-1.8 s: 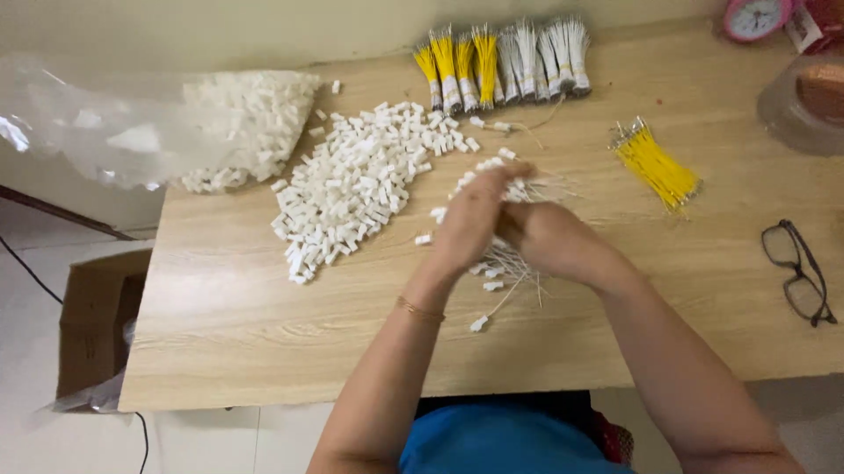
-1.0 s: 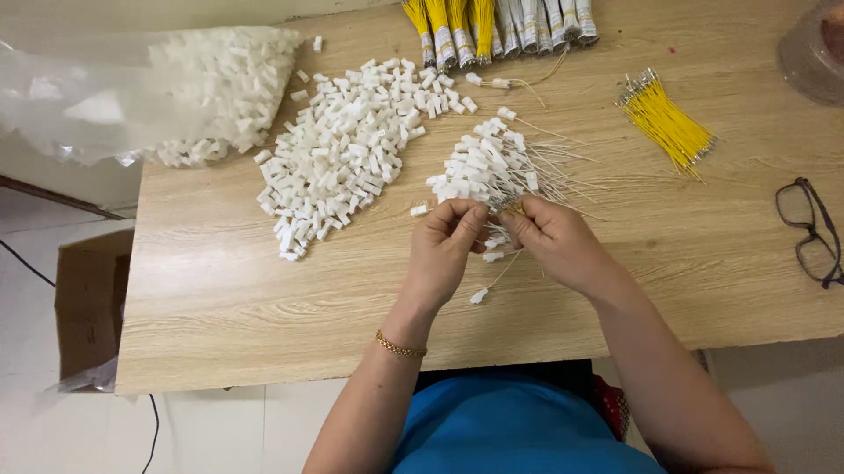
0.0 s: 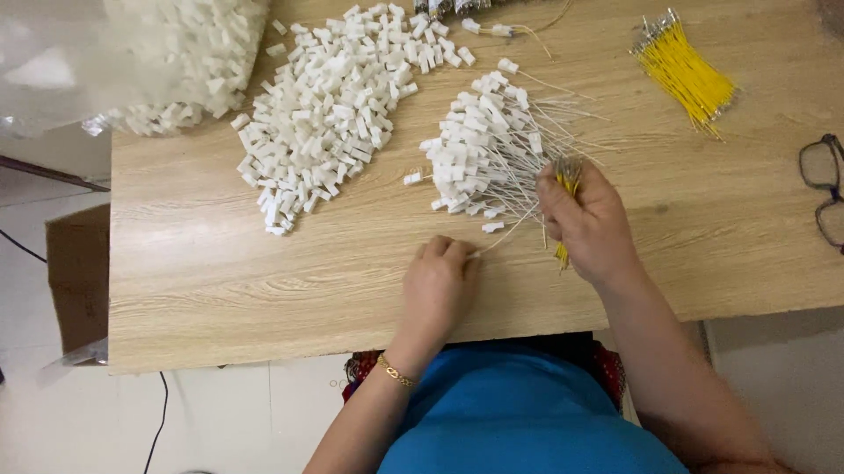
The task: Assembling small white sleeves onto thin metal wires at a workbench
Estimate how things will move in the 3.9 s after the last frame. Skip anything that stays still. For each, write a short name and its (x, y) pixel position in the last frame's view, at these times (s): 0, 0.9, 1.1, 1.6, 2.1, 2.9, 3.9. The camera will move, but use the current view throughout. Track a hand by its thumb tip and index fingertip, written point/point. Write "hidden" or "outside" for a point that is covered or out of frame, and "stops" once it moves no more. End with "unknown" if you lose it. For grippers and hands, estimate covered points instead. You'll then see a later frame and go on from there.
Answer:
small bunch of yellow wires: (566, 204) (504, 200) (502, 201) (503, 207) (491, 213) (488, 229) (587, 179)
white sleeve with wire: (475, 255) (444, 204) (447, 207) (457, 209) (461, 214) (460, 227) (339, 254)
left hand: (476, 261)/(469, 249) (428, 192)/(447, 189) (431, 194)/(448, 191) (445, 198)/(457, 197) (455, 207)/(461, 208) (452, 211)/(461, 215) (460, 179)/(457, 170)
right hand: (543, 179)/(545, 184) (476, 205)/(486, 197) (477, 207)/(486, 201) (483, 215)/(482, 209) (480, 224)/(481, 204) (470, 232)/(479, 212) (573, 159)/(560, 185)

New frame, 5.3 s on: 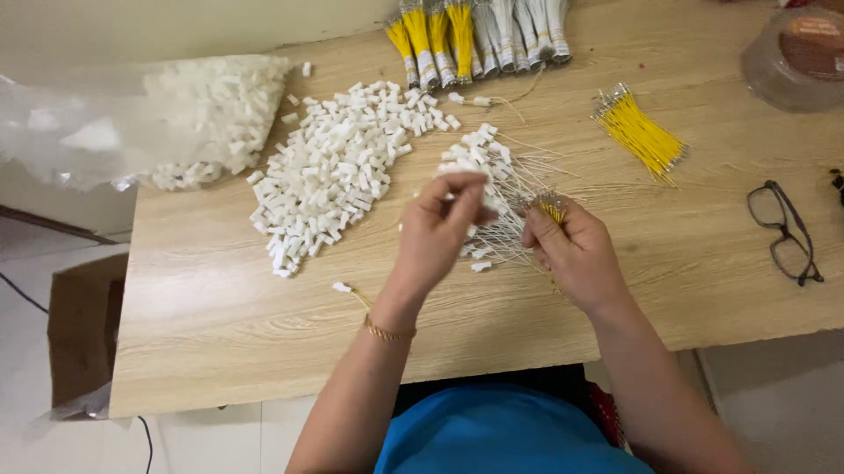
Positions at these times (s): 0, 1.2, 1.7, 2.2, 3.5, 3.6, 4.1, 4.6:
small bunch of yellow wires: (554, 217) (511, 230) (509, 235) (505, 233) (507, 236) (534, 228) (547, 229) (519, 227)
white sleeve with wire: (477, 198) (474, 229) (459, 234) (463, 236) (371, 272) (364, 273) stops
white sleeve with wire: hidden hidden hidden hidden hidden hidden (432, 195) (457, 212)
left hand: (480, 191)/(485, 180) (468, 225)/(472, 226) (449, 215)/(463, 228) (458, 220)/(463, 231) (371, 255)/(372, 257) (366, 258)/(362, 259) (428, 212)/(437, 195) (449, 213)/(455, 198)
right hand: (534, 207)/(529, 235) (486, 229)/(490, 229) (486, 238)/(494, 230) (489, 240)/(493, 240) (489, 220)/(479, 230) (522, 206)/(508, 209) (531, 211)/(520, 225) (499, 223)/(501, 233)

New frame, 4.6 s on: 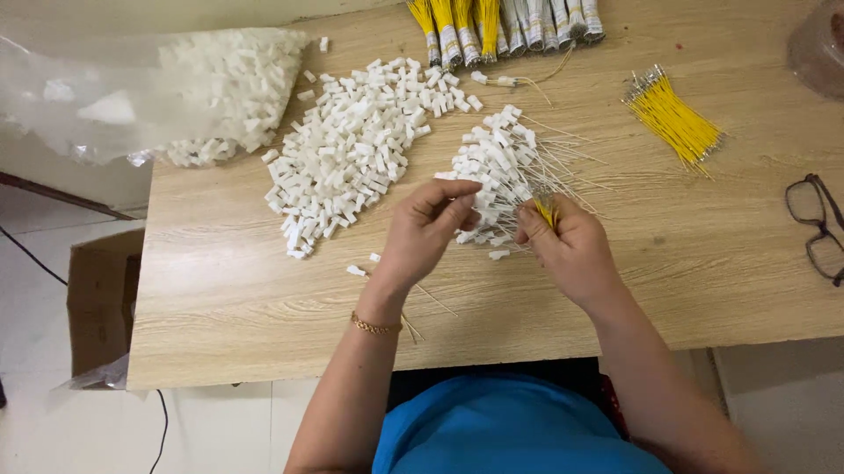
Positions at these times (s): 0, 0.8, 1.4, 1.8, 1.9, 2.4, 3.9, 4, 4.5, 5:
small bunch of yellow wires: (545, 216) (545, 226) (542, 230) (535, 235) (529, 236) (521, 236) (578, 211) (572, 214) (550, 214) (533, 219)
white sleeve with wire: (480, 198) (492, 216) (485, 216) (488, 220) (487, 222) (487, 220) hidden hidden hidden (383, 239)
white sleeve with wire: hidden hidden hidden hidden hidden hidden (454, 183) (455, 183) (453, 182) (493, 214)
left hand: (471, 199)/(478, 183) (480, 213)/(485, 203) (471, 213)/(476, 200) (474, 214)/(479, 204) (474, 214)/(477, 204) (475, 213)/(479, 205) (452, 191)/(457, 178) (456, 191)/(457, 178) (448, 183)/(453, 171) (482, 213)/(486, 208)
right hand: (524, 211)/(524, 222) (513, 223)/(516, 216) (516, 227)/(525, 227) (509, 233)/(515, 223) (507, 238)/(509, 223) (518, 240)/(516, 221) (561, 196)/(548, 214) (552, 200)/(544, 221) (526, 206)/(523, 226) (517, 213)/(512, 226)

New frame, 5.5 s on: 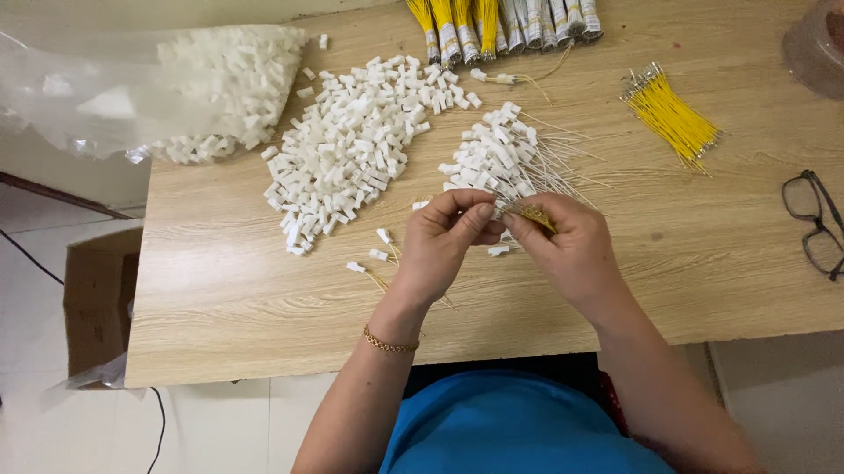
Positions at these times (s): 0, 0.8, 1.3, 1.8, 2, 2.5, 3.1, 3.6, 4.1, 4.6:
small bunch of yellow wires: (537, 219) (534, 224) (525, 234) (519, 230) (507, 233) (616, 198) (619, 202) (594, 205) (565, 202) (521, 220)
white sleeve with wire: (497, 211) (481, 219) (481, 224) (484, 225) (481, 227) (396, 248) hidden hidden hidden (396, 243)
white sleeve with wire: hidden hidden hidden hidden hidden hidden hidden (494, 144) (490, 180) (489, 215)
left hand: (486, 207)/(490, 200) (471, 208)/(478, 205) (473, 208)/(479, 214) (475, 207)/(478, 214) (475, 212)/(477, 219) (407, 229)/(403, 230) (489, 167)/(490, 152) (495, 158)/(494, 149) (493, 190)/(494, 174) (480, 216)/(481, 211)
right hand: (508, 215)/(511, 213) (505, 220)/(510, 217) (506, 233)/(500, 217) (501, 230)/(501, 219) (496, 239)/(495, 222) (604, 169)/(588, 171) (602, 176)/(578, 192) (579, 185)/(564, 205) (538, 191)/(534, 219) (493, 223)/(501, 228)

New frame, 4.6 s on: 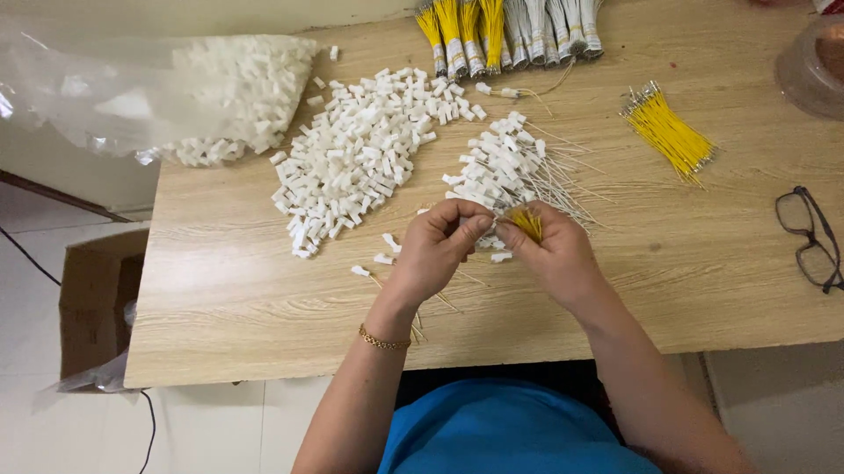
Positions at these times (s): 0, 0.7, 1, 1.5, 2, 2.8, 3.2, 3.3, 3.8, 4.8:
small bunch of yellow wires: (526, 224) (521, 231) (518, 233) (512, 236) (585, 200) (633, 194) (636, 194) (637, 197) (612, 201) (533, 217)
white sleeve with wire: (494, 220) (481, 226) (482, 229) (487, 231) (410, 242) (412, 230) (412, 230) (412, 230) (412, 230) hidden
white sleeve with wire: hidden hidden hidden hidden hidden hidden (559, 107) (547, 91) (525, 126) (489, 208)
left hand: (486, 220)/(487, 216) (469, 214)/(477, 210) (472, 214)/(476, 210) (480, 220)/(480, 217) (425, 234)/(420, 231) (543, 145)/(533, 142) (565, 117)/(567, 99) (554, 97)/(552, 77) (520, 132)/(518, 119) (478, 205)/(478, 193)
right hand: (499, 227)/(507, 232) (500, 232)/(512, 236) (498, 232)/(507, 238) (498, 237)/(506, 242) (565, 189)/(549, 197) (603, 192)/(606, 203) (599, 188)/(599, 195) (598, 186)/(599, 196) (580, 189)/(581, 197) (513, 215)/(516, 219)

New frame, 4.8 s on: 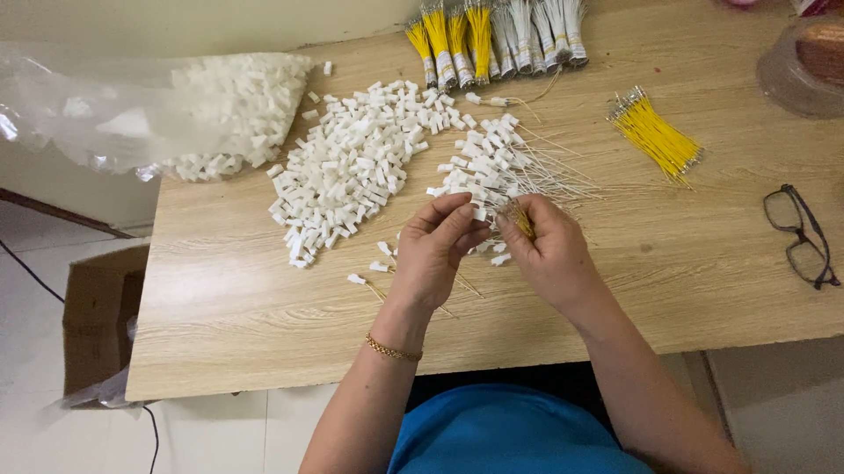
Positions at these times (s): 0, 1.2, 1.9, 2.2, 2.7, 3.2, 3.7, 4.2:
small bunch of yellow wires: (522, 221) (584, 227) (543, 243) (535, 223) (540, 224) (538, 227) (526, 232) (514, 236)
white sleeve with wire: hidden hidden hidden (428, 207) (496, 218) (478, 222) (484, 226) (481, 237)
left hand: (469, 211)/(469, 199) (418, 244)/(418, 232) (425, 240)/(419, 227) (426, 210)/(419, 198) (491, 226)/(494, 210) (487, 227)/(485, 212) (474, 224)/(476, 219) (480, 233)/(478, 226)
right hand: (502, 219)/(506, 224) (577, 206)/(572, 212) (542, 222)/(529, 232) (533, 222)/(529, 227) (519, 226)/(525, 232) (512, 227)/(517, 235) (505, 230)/(511, 232) (497, 236)/(506, 245)

